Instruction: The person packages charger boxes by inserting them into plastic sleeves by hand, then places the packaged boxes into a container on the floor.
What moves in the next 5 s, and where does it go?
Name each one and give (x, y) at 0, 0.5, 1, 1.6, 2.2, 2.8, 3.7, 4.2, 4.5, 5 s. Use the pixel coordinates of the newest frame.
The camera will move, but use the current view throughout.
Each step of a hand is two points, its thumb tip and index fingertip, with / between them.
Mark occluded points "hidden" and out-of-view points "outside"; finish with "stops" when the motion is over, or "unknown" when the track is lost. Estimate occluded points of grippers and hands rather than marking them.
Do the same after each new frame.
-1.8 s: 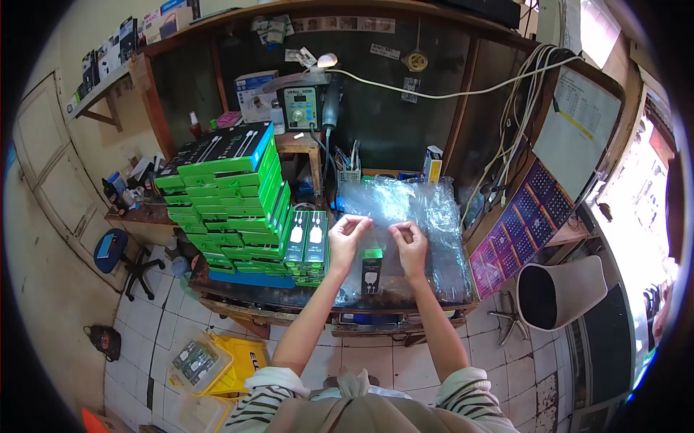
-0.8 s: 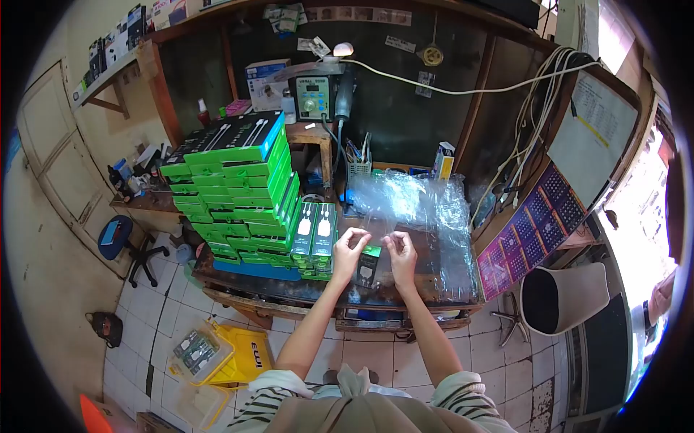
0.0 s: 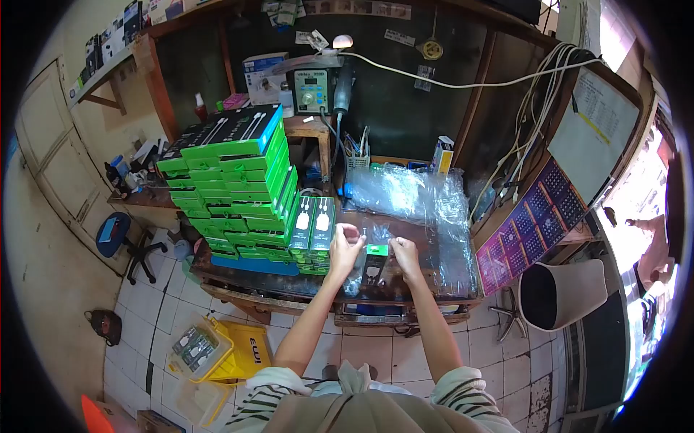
green and black charger box: (374, 265) (371, 261) (375, 264) (246, 349) (186, 362) (203, 353) stops
clear plastic sleeve: (375, 257) (372, 260) (374, 264) (245, 346) (184, 361) (204, 353) (186, 349) hidden hidden hidden
left hand: (364, 235)/(354, 229) (374, 261)/(371, 238) (371, 267)/(359, 258) (246, 354)/(232, 348) (181, 364)/(185, 366) (197, 355)/(195, 366) (184, 352)/(180, 359) (254, 401)/(255, 400) (272, 379)/(272, 377) (317, 291)/(317, 283)
right hand: (389, 239)/(389, 248) (377, 246)/(380, 232) (378, 265)/(382, 253) (241, 347)/(237, 335) (196, 358)/(195, 348) (203, 341)/(205, 335) (191, 333)/(188, 329) (333, 365)/(333, 365) (374, 393)/(370, 392) (342, 287)/(339, 286)

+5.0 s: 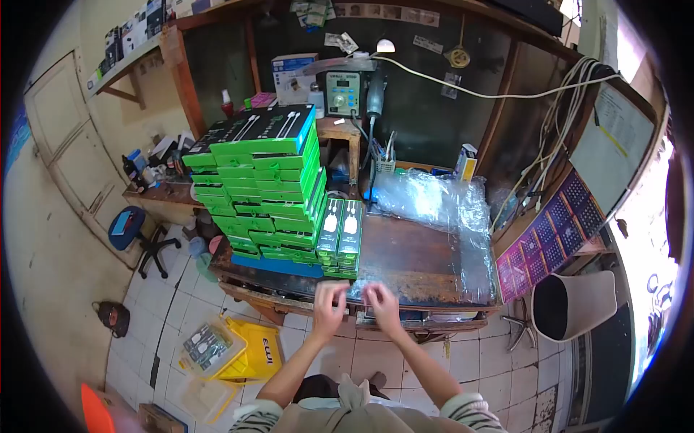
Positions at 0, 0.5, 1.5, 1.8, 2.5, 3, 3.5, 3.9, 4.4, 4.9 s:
green and black charger box: (350, 227) (353, 226) (419, 261) (417, 265) (417, 265) (417, 265) (417, 265) (417, 265) (417, 264) (440, 246)
clear plastic sleeve: hidden hidden hidden (479, 255) (475, 257) (427, 262) (426, 249) (419, 249) (400, 242) (397, 258)
left hand: (345, 293)/(345, 285) (350, 258)/(344, 242) (424, 269)/(422, 253) (466, 283)/(471, 272) (472, 245)/(465, 225) (416, 246)/(412, 228) (410, 254)/(416, 230) (415, 259)/(423, 249) (403, 219)/(397, 214) (398, 230)/(398, 223)
right hand: (368, 290)/(365, 289) (356, 245)/(364, 236) (443, 275)/(445, 271) (474, 284)/(482, 278) (470, 270)/(472, 268) (448, 276)/(450, 276) (438, 231)/(438, 231) (424, 235)/(422, 237) (412, 262)/(434, 255) (434, 251)/(451, 244)

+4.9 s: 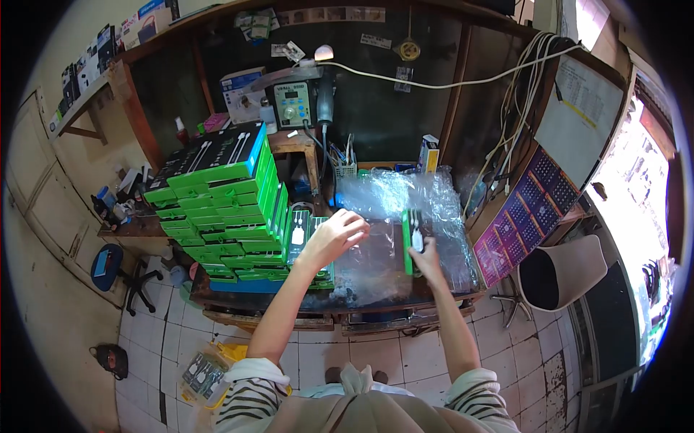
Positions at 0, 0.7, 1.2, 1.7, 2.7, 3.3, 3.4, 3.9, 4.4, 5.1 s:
green and black charger box: (413, 242) (411, 236) (402, 241) (395, 249) (379, 251) (372, 259) (371, 259) (372, 258) (379, 265) (376, 264)
clear plastic sleeve: (367, 265) (365, 269) (357, 271) (360, 275) (376, 260) (372, 269) (373, 267) (379, 243) (383, 250) (377, 253)
left hand: (364, 237)/(362, 230) (377, 248)/(376, 240) (378, 245)/(370, 221) (386, 256)/(382, 227) (383, 237)/(381, 218) (371, 245)/(365, 228) (371, 246)/(368, 233) (368, 207)/(376, 207) (371, 211)/(382, 211) (365, 228)/(367, 236)
right hand: (407, 248)/(424, 238) (438, 251)/(430, 223) (430, 260)/(420, 232) (424, 250)/(408, 233) (390, 242)/(397, 221) (389, 247)/(393, 236) (383, 248)/(387, 236) (399, 220)/(407, 220) (392, 240)/(395, 241) (391, 229)/(392, 236)

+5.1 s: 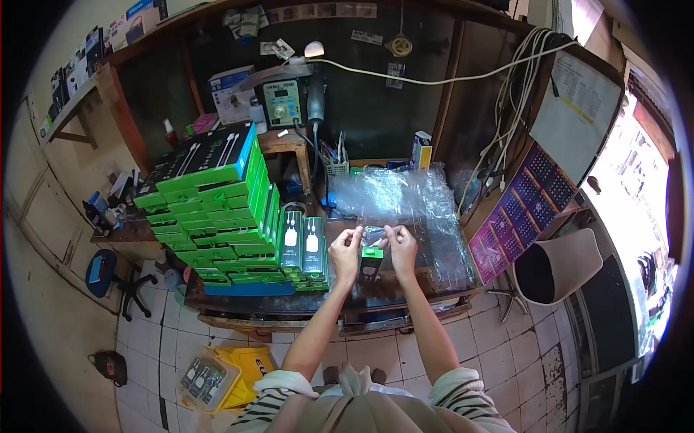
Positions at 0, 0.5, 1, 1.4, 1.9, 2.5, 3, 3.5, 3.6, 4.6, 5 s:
green and black charger box: (371, 264) (371, 261) (368, 261) (376, 266) (312, 318) (208, 405) (204, 384) (209, 392) (208, 392) (213, 384) (213, 388)
clear plastic sleeve: (372, 253) (372, 253) (368, 261) (376, 265) (308, 320) (202, 406) (199, 386) (204, 392) (203, 391) (207, 385) (197, 390)
left hand: (359, 228)/(361, 236) (367, 243)/(360, 226) (369, 259)/(360, 242) (376, 265)/(365, 253) (312, 328)/(298, 317) (207, 409)/(208, 407) (198, 397)/(196, 401) (196, 393)/(199, 390) stops
right hand: (386, 228)/(386, 235) (382, 238)/(383, 246) (373, 249)/(376, 236) (383, 262)/(384, 255) (315, 309)/(313, 308) (212, 410)/(208, 400) (205, 380)/(200, 374) (210, 387)/(205, 385) (210, 386)/(205, 385) (218, 379)/(212, 368) (219, 376)/(213, 372)

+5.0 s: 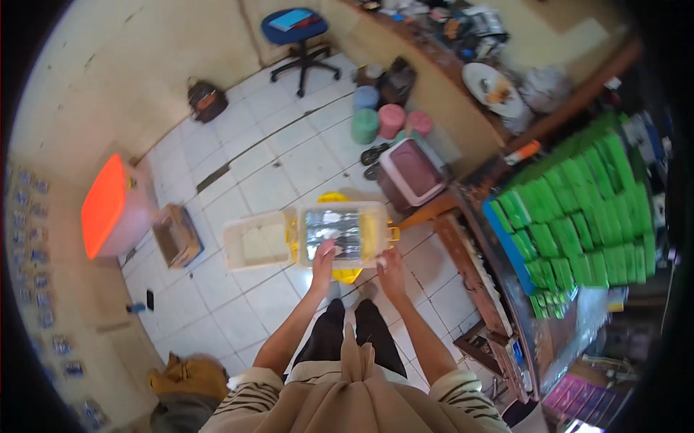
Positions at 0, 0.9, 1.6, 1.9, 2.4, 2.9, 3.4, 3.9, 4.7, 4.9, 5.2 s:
green and black charger box: (576, 277) (576, 277) (578, 279) (588, 300) (559, 343) stops
clear plastic sleeve: hidden hidden hidden hidden hidden (571, 365) (567, 368) (567, 354) (560, 357) (560, 356) (568, 353)
left hand: (332, 251)/(333, 245) (478, 363)/(481, 362) (563, 310)/(571, 298) (580, 330)/(590, 318) (555, 351)/(561, 344) (550, 376)/(561, 371) (569, 370)/(567, 353) (583, 351)/(594, 336) (580, 354)/(589, 344) (578, 349)/(580, 346) (583, 347)/(585, 344)
right hand: (379, 266)/(379, 259) (481, 382)/(480, 378) (565, 304)/(576, 293) (585, 319)/(587, 316) (551, 356)/(558, 357) (550, 378)/(554, 379) (560, 385)/(562, 384) (547, 376)/(548, 375) (575, 367)/(581, 364) (574, 367)/(582, 364) (593, 363)/(597, 358)

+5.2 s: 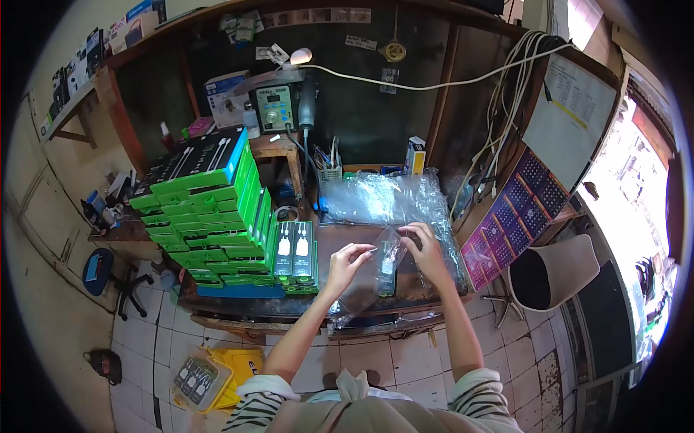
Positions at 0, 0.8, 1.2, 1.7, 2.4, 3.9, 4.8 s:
green and black charger box: (387, 268) (387, 268) (387, 268) (387, 268) (381, 266) (398, 220) (405, 224)
clear plastic sleeve: (368, 275) (353, 288) (357, 291) (355, 291) (352, 287) (354, 293) (349, 281)
left hand: (369, 254)/(372, 248) (351, 271)/(351, 262) (358, 265)/(359, 260) (351, 265)/(354, 261) (344, 259)/(346, 255) (363, 254)/(363, 250) (358, 251)/(357, 247)
right hand: (404, 240)/(405, 230) (381, 256)/(382, 252) (385, 258)/(374, 248) (383, 255)/(368, 245) (394, 264)/(386, 248) (388, 231)/(397, 216) (395, 234)/(402, 222)

